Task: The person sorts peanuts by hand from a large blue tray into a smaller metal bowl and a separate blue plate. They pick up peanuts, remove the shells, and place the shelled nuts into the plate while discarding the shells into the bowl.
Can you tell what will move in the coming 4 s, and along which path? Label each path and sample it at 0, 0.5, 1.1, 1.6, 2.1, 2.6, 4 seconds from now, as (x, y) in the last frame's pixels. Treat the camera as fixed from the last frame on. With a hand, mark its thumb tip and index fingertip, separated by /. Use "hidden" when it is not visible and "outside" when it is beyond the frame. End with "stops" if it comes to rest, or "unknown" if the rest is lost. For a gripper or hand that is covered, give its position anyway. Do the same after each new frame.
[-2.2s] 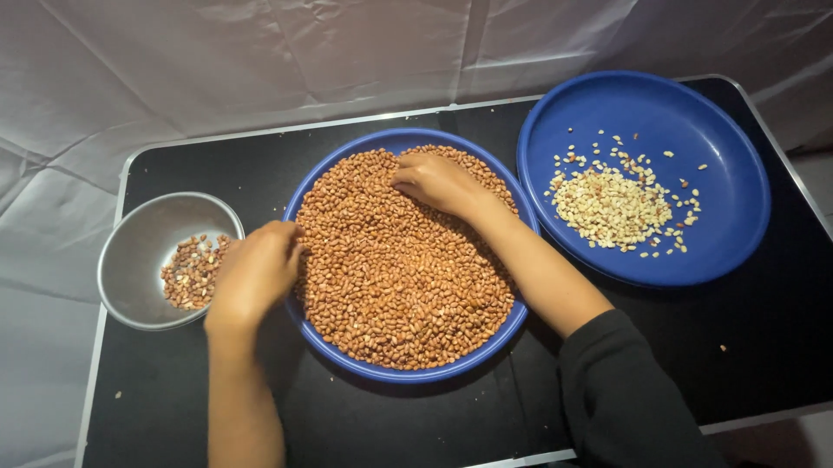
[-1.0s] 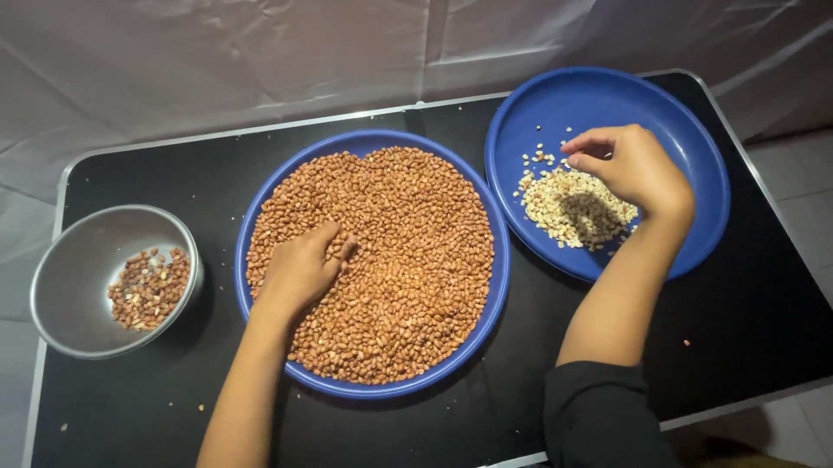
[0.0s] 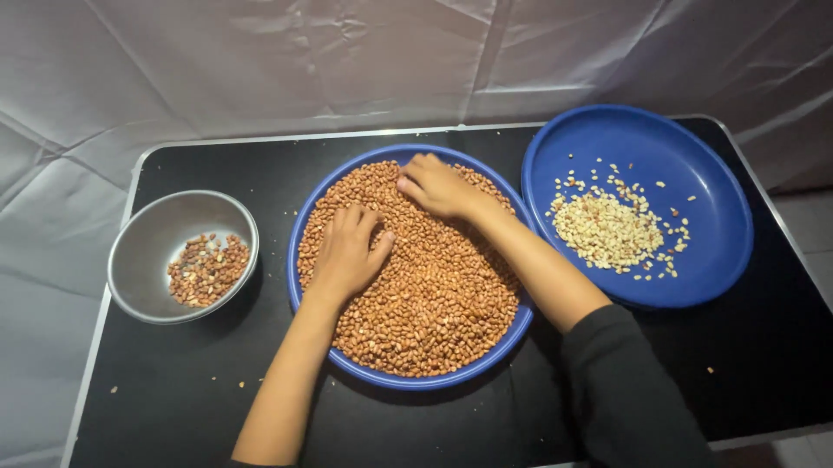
partly skinned peanut: hidden hidden hidden hidden hidden (419, 193) (444, 200)
left hand: (392, 237)/(382, 225) (379, 225)/(375, 213) (382, 230)/(378, 220) (383, 234)/(385, 215) (383, 234)/(384, 223) (383, 230)/(376, 242) (377, 231)/(372, 235)
right hand: (397, 184)/(398, 179) (403, 266)/(391, 253) (474, 237)/(456, 225) (427, 218)/(414, 211) (409, 231)/(406, 224) (417, 197)/(414, 192) (445, 199)/(439, 195)

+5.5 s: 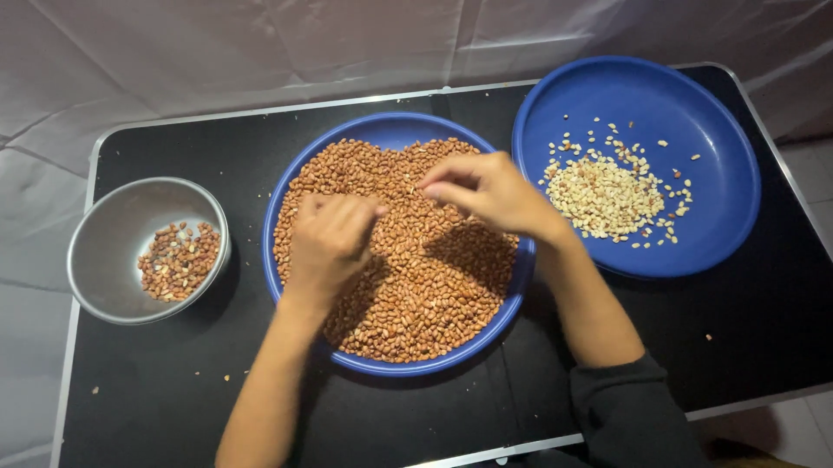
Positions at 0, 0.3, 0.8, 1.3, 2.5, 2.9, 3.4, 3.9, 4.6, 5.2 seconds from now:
partly skinned peanut: (420, 187) (539, 137) (599, 137) (540, 168) (621, 124) (493, 184) (432, 232) hidden hidden hidden
left hand: (382, 213)/(382, 211) (214, 193)/(206, 209) (178, 229)/(166, 222) (322, 229)/(326, 216) (442, 327)/(434, 243) (435, 240)/(428, 215) (425, 241)/(432, 230) (179, 233)/(171, 239) (413, 318)/(412, 309) (220, 270)/(220, 278)
right hand: (425, 190)/(416, 187) (536, 138)/(555, 145) (600, 139)/(614, 155) (540, 143)/(524, 166) (638, 123)/(617, 122) (497, 187)/(492, 177) (435, 238)/(439, 211) (468, 238)/(464, 226) (445, 315)/(441, 310) (459, 316)/(453, 310)

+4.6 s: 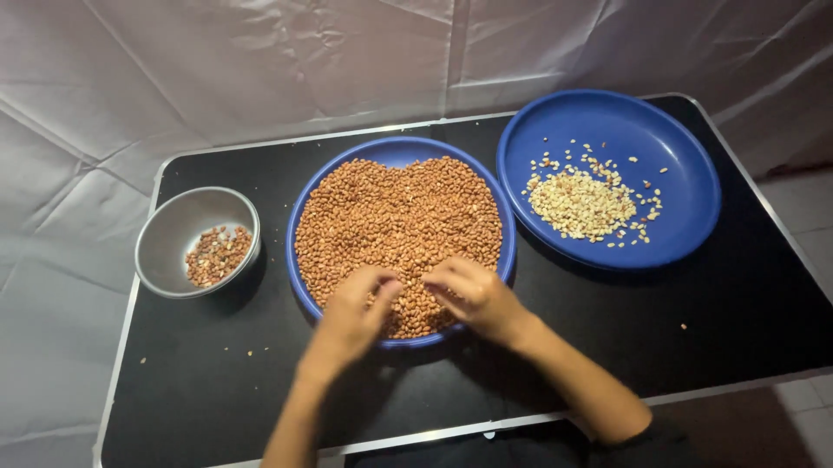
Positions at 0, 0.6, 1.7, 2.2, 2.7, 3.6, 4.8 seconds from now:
left hand: (399, 285)/(400, 281) (250, 248)/(249, 257) (327, 231)/(323, 234) (268, 222)/(269, 224) (221, 243)/(217, 244) (406, 279)/(391, 242) (379, 247)/(377, 243)
right hand: (428, 287)/(423, 282) (440, 290)/(434, 283) (434, 283)/(431, 279) (436, 282)/(433, 278) (435, 201)/(428, 193) (562, 176)/(570, 177) (482, 211)/(479, 203)

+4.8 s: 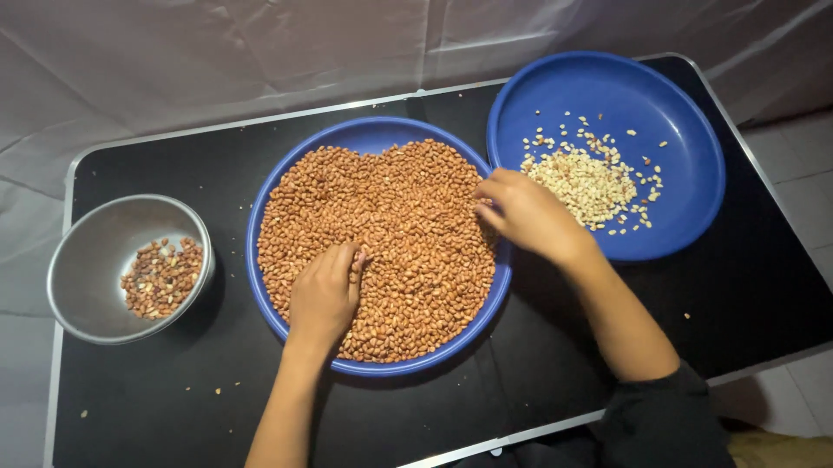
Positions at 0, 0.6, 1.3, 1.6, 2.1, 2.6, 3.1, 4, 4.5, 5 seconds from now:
reddish-brown peanut: hidden hidden hidden hidden hidden hidden hidden hidden (422, 173) (389, 228)
left hand: (363, 259)/(359, 253) (364, 260)/(360, 254) (361, 261)/(357, 255) (362, 260)/(357, 257) (367, 263)/(363, 256) (366, 263)/(364, 258) (365, 264)/(362, 260) (366, 262)/(354, 258) (364, 262)/(354, 256) (378, 241)/(391, 236)
right hand: (480, 209)/(476, 200) (395, 182)/(388, 175) (417, 153)/(414, 149) (557, 169)/(553, 163) (431, 164)/(432, 159) (403, 155)/(406, 152) (498, 151)/(495, 147) (427, 183)/(422, 172) (425, 180)/(424, 171) (398, 233)/(391, 223)

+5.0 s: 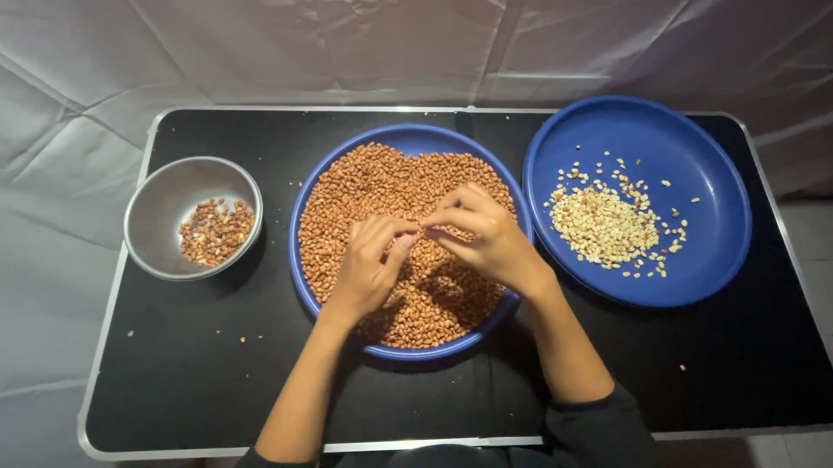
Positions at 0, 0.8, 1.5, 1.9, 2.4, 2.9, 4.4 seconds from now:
reddish-brown peanut: (420, 229) (492, 186) (561, 178) (549, 178) (438, 215) (483, 200) (596, 154)
left hand: (409, 238)/(421, 236) (199, 218)/(191, 225) (327, 205)/(315, 203) (331, 196)/(322, 199) (440, 226)/(442, 223) (391, 228)/(390, 227) (366, 235)/(359, 232)
right hand: (427, 235)/(424, 225) (493, 193)/(492, 184) (566, 179)/(564, 174) (554, 183)/(549, 175) (444, 227)/(436, 213) (484, 202)/(483, 199) (597, 159)/(597, 152)

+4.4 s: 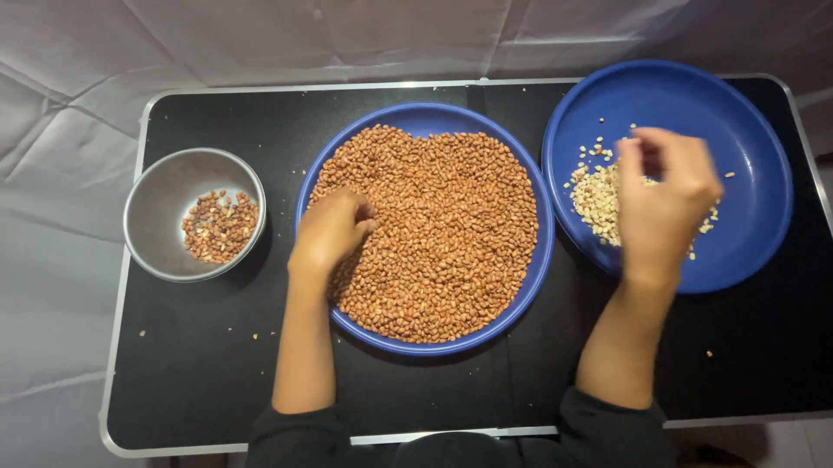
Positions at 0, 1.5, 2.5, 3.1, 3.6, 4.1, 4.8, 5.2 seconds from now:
handful of brown peanuts: hidden hidden hidden hidden (422, 212) (419, 205) (428, 187) hidden
left hand: (375, 226)/(367, 223) (374, 246)/(372, 236) (275, 221)/(277, 219) (368, 245)/(334, 216) (450, 245)/(415, 199) (381, 168)/(412, 177) (375, 171)/(407, 155) (400, 202)/(405, 200)
right hand: (632, 142)/(633, 134) (620, 147)/(627, 129) (607, 150)/(613, 134) (517, 216)/(523, 185) (437, 238)/(426, 183) (457, 202)/(441, 158) (457, 184)/(445, 157) (471, 191)/(456, 187)

